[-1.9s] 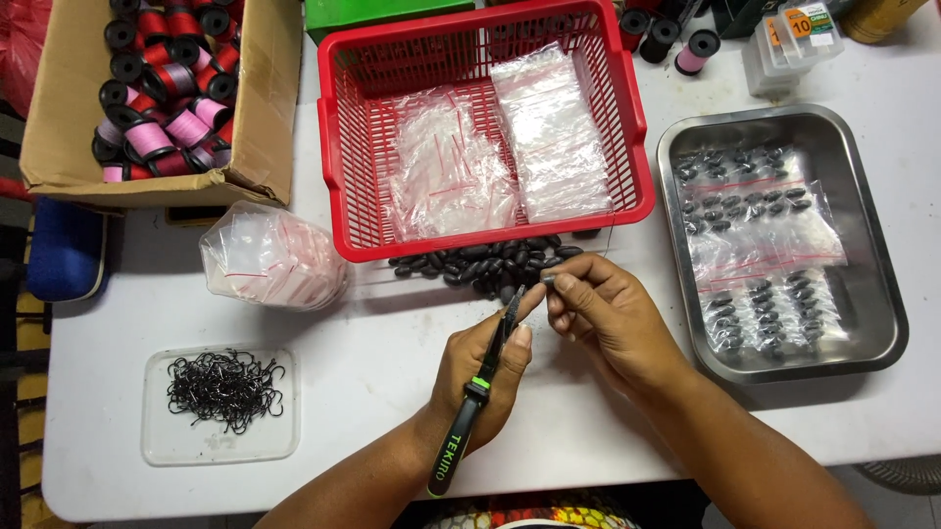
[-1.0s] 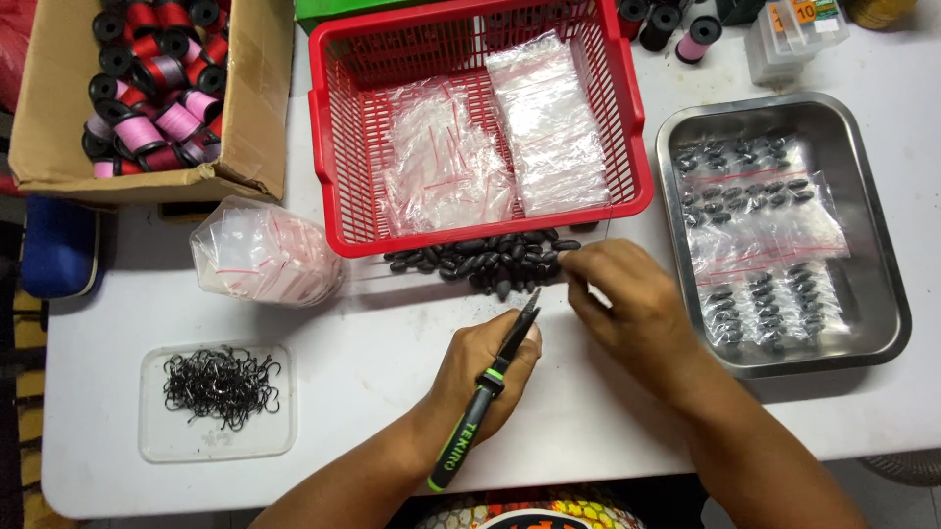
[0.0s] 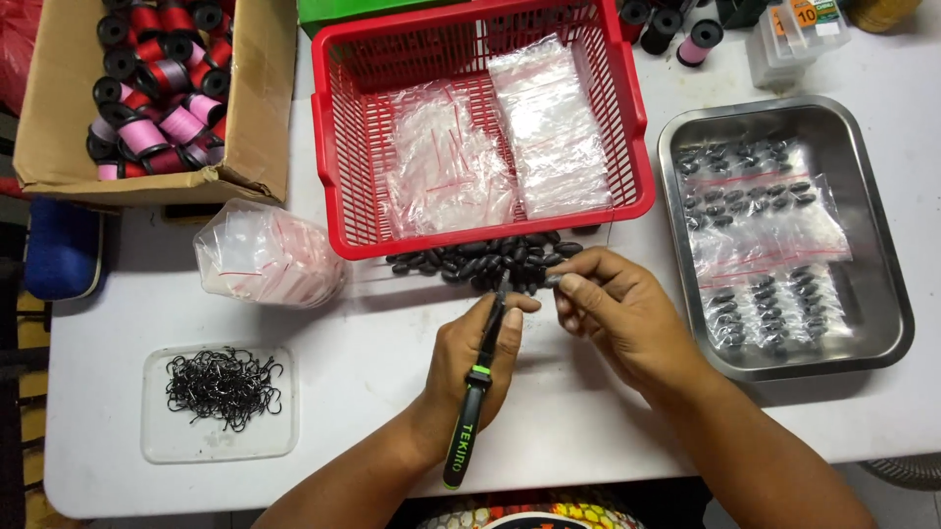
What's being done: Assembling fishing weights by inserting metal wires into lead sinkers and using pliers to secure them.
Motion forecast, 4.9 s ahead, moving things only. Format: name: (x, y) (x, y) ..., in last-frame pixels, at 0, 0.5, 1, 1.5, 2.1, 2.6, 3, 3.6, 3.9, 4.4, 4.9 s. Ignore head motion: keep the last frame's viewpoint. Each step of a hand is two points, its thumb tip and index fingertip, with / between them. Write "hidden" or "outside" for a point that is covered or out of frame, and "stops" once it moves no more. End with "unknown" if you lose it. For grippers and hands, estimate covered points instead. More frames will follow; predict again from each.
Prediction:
black and green pliers: (478, 381) (462, 366) (460, 363) (486, 377) (492, 380) (490, 379) (466, 364) (466, 366) (463, 364) (485, 373) (492, 379)
oval lead sinker: (554, 279) (531, 300) (529, 303) (534, 302) (554, 278) (541, 291) (531, 300) (529, 303) (526, 300) (530, 303) (537, 306)
left hand: (517, 315)/(537, 313) (535, 300)/(539, 309) (517, 297)/(524, 319) (527, 324)/(540, 348) (534, 336)/(538, 354) (531, 340)/(536, 356) (515, 295)/(530, 299) (550, 310)/(539, 319) (536, 297)/(534, 317) (527, 310)/(537, 334) (529, 333)/(533, 351)
right hand: (566, 281)/(552, 278) (543, 290)/(529, 298) (542, 293)/(531, 306) (531, 310)/(523, 301) (560, 297)/(556, 282) (566, 298)/(554, 289) (546, 293)/(531, 291) (543, 296)/(529, 301) (542, 294)/(528, 302) (533, 313)/(526, 301) (530, 316)/(528, 313)

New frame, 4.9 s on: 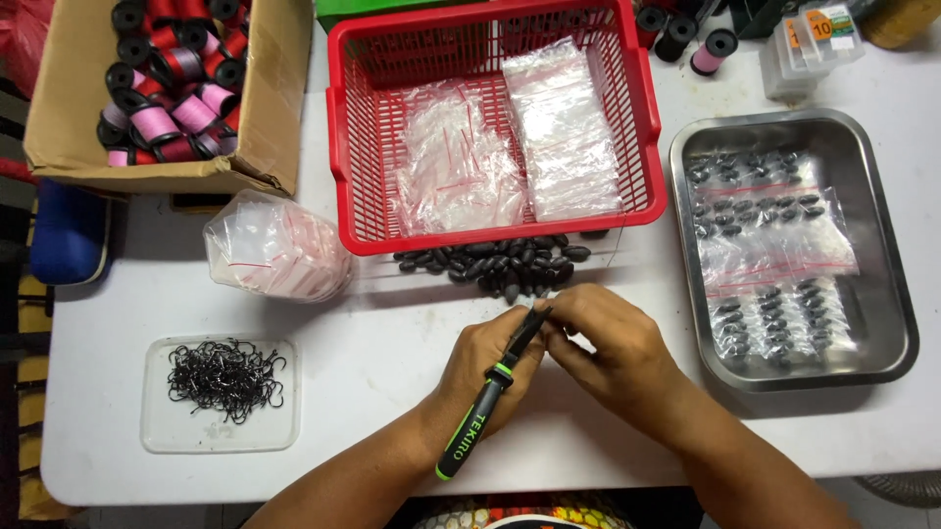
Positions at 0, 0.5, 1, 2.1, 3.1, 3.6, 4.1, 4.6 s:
black and green pliers: (497, 379) (490, 373) (490, 375) (499, 378) (474, 366) (473, 366) (470, 363) (464, 360)
oval lead sinker: (545, 307) (585, 269) (575, 283) (552, 309) (548, 293) (539, 302) stops
left hand: (535, 334)/(539, 352) (540, 324)/(545, 345) (539, 322)/(543, 347) (548, 334)/(540, 353) (533, 306)/(537, 304) (561, 317)/(547, 304) (549, 314)/(536, 306) (524, 300)/(525, 309)
right hand: (539, 317)/(537, 313) (597, 269)/(588, 266) (586, 278)/(572, 281) (552, 323)/(550, 306) (565, 288)/(553, 276) (551, 293)/(541, 293) (547, 298)/(535, 298) (552, 301)/(544, 289)

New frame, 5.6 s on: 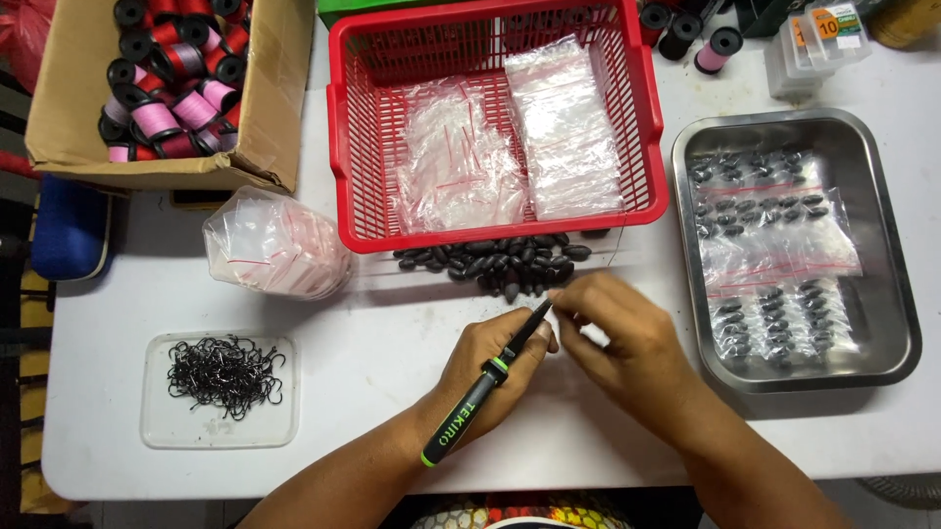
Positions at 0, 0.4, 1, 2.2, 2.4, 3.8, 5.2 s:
black and green pliers: (493, 373) (496, 373) (498, 375) (464, 366) (463, 365) (494, 375) (491, 384)
oval lead sinker: (554, 298) (557, 295) (559, 297) (536, 307) (537, 307) (553, 300) (550, 317)
left hand: (540, 338)/(550, 355) (544, 338)/(548, 354) (550, 335)/(549, 356) (535, 318)/(523, 314) (534, 315)/(528, 314) (543, 337)/(549, 358) (540, 350)/(537, 364)
right hand: (557, 318)/(551, 306) (560, 314)/(559, 302) (560, 311)/(563, 302) (548, 308)/(537, 302) (549, 311)/(541, 303) (557, 318)/(550, 303) (548, 344)/(548, 329)

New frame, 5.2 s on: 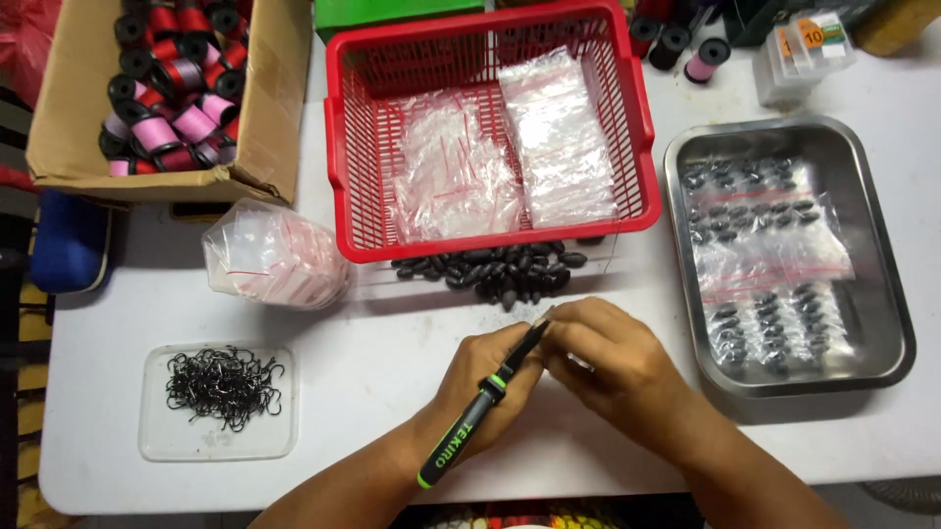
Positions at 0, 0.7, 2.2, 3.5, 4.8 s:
black and green pliers: (490, 391) (459, 378) (488, 384) (460, 373) (455, 366)
oval lead sinker: (547, 323) (537, 313) (535, 306) (548, 306) (534, 314)
left hand: (537, 356)/(535, 371) (516, 304)/(527, 303) (539, 333)/(537, 356) (511, 301)/(527, 300) (534, 300)/(543, 310)
right hand: (545, 350)/(545, 335) (550, 307)/(538, 303) (544, 321)/(537, 302) (559, 305)/(549, 295) (549, 308)/(535, 303)

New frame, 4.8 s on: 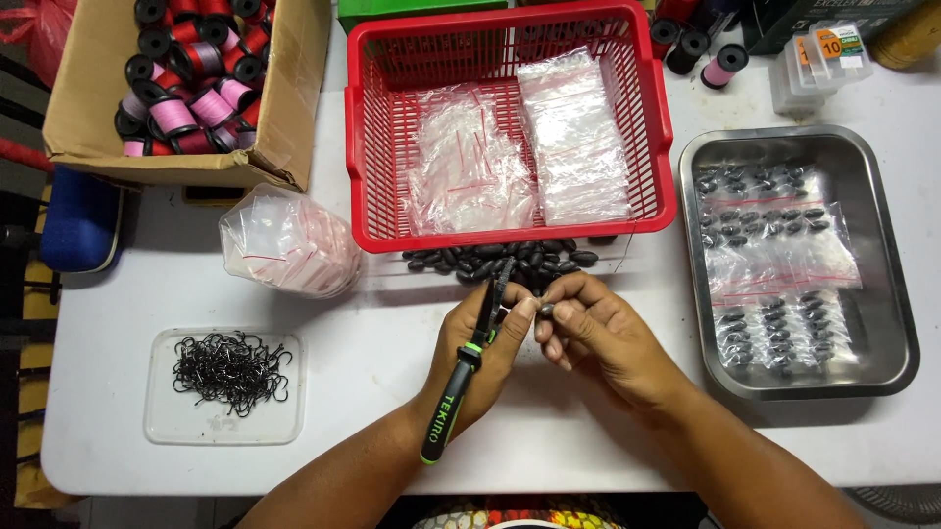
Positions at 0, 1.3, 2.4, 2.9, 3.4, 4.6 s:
black and green pliers: (468, 359) (505, 382) (499, 382) (469, 362) (465, 359) (505, 382)
oval lead sinker: (545, 310) (567, 302) (592, 280) (551, 306) (547, 312) (587, 287)
left hand: (549, 296)/(557, 307) (554, 344)/(555, 359) (556, 332)/(564, 351) (535, 300)/(542, 299) (542, 312)/(540, 312) (563, 333)/(570, 352)
right hand: (561, 305)/(547, 300) (571, 320)/(563, 302) (598, 290)/(597, 281) (562, 300)/(549, 290) (559, 313)/(551, 305) (591, 301)/(591, 288)

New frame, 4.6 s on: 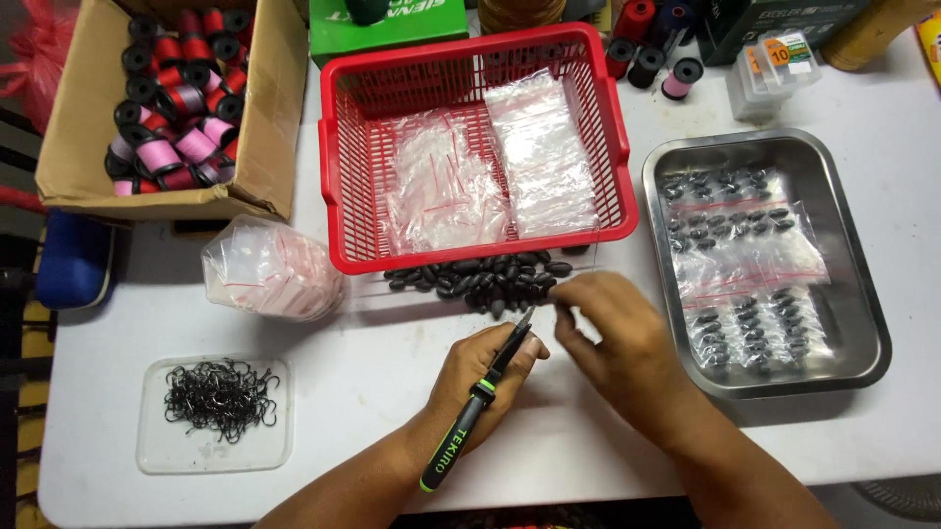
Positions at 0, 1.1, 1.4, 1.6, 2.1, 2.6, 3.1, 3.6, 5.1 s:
black and green pliers: (481, 392) (455, 380) (435, 371) (442, 370) (438, 364) (444, 378) (445, 381) (449, 386) (441, 366)
oval lead sinker: (553, 295) (583, 283) (537, 303) (519, 315) (520, 317) (539, 302) (535, 304) (538, 303) (517, 317)
left hand: (534, 341)/(544, 359) (513, 324)/(522, 315) (501, 313)/(509, 306) (512, 321)/(514, 319) (510, 317)/(513, 324) (506, 319)/(517, 312) (510, 326)/(524, 307) (518, 330)/(529, 311) (535, 317)/(530, 315)
right hand: (559, 309)/(556, 296) (595, 286)/(587, 272) (550, 303)/(539, 295) (534, 314)/(523, 307) (531, 319)/(524, 312) (552, 301)/(540, 292) (545, 301)/(534, 299) (545, 301)/(526, 297) (527, 325)/(519, 316)

